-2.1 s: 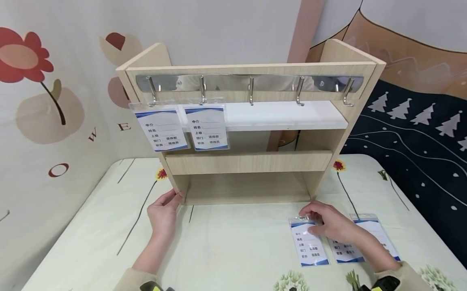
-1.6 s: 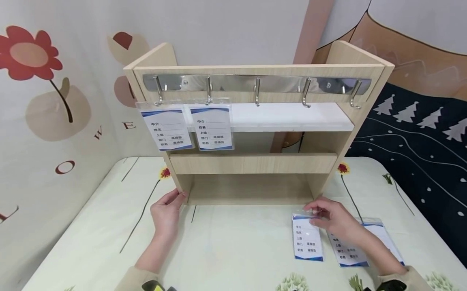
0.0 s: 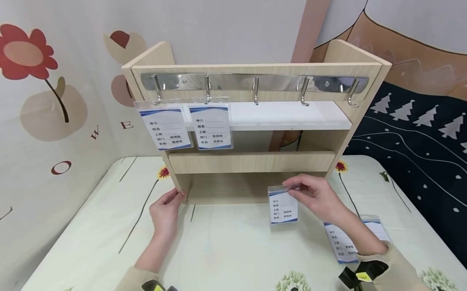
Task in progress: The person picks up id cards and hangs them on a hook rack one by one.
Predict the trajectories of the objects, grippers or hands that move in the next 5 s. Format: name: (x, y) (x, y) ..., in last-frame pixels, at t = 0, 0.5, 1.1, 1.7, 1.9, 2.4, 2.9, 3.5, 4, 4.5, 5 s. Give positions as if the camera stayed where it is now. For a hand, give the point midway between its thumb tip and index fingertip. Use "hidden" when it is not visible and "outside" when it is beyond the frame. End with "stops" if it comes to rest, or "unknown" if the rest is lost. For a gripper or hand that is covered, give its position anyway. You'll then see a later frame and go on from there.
blue and white ID card in clear sleeve: (283, 205) (280, 191) (274, 171) (265, 153) (263, 145) (259, 133) (255, 127) (254, 130) stops
right hand: (281, 190) (282, 175) (273, 155) (266, 138) (265, 129) (263, 115) (258, 107) stops

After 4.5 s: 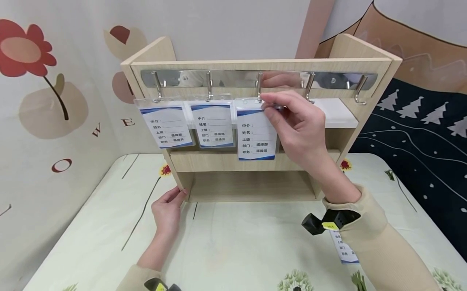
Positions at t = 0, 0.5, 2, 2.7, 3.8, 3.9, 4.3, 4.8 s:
right hand: (258, 103) (258, 103) (260, 100) (283, 131) (313, 191) (317, 194) (332, 201) (337, 214)

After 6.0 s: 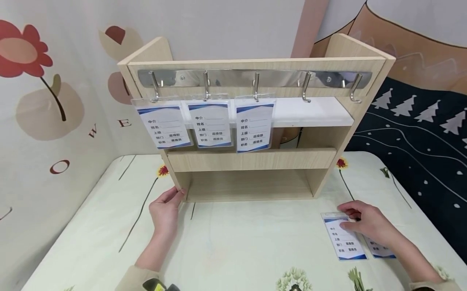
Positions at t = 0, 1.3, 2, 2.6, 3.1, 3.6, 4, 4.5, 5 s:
blue and white ID card in clear sleeve: (344, 236) (344, 236) (345, 238) (344, 238) (342, 236) (339, 231) (339, 229) (333, 218) (332, 212)
right hand: (333, 217) (332, 218) (332, 220) (331, 220) (333, 217) (332, 210) (332, 208) (331, 198) (331, 193)

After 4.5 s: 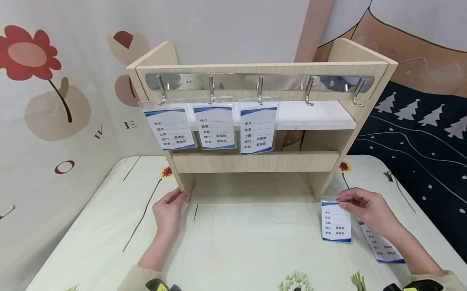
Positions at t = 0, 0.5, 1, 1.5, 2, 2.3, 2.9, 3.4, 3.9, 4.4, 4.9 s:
blue and white ID card in clear sleeve: (336, 220) (334, 213) (331, 201) (327, 193) (323, 177) (318, 165) (311, 157) (311, 143) (306, 135) (303, 131) (302, 129)
right hand: (334, 201) (334, 196) (331, 186) (327, 178) (327, 160) (323, 152) (317, 137) (319, 122) (315, 114) (314, 106) (313, 105)

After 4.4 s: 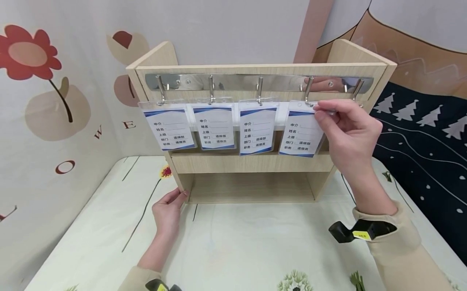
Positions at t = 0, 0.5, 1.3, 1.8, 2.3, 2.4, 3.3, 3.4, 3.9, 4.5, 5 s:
right hand: (313, 106) (312, 106) (308, 106) (322, 120) (329, 152) (330, 163) (360, 197) (361, 199) (366, 207) (366, 217) (371, 220)

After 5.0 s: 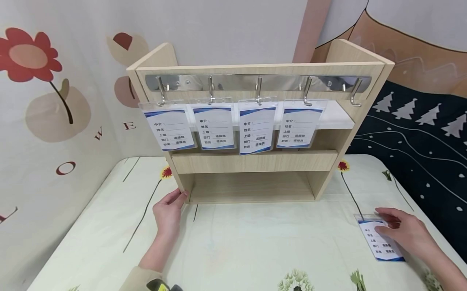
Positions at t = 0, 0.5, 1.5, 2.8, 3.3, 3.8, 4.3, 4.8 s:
blue and white ID card in clear sleeve: (379, 238) (379, 238) (379, 239) (378, 239) (366, 236) (355, 226) (349, 212) (346, 201)
right hand: (371, 219) (370, 218) (370, 218) (370, 218) (355, 212) (350, 204) (351, 194) (349, 184)

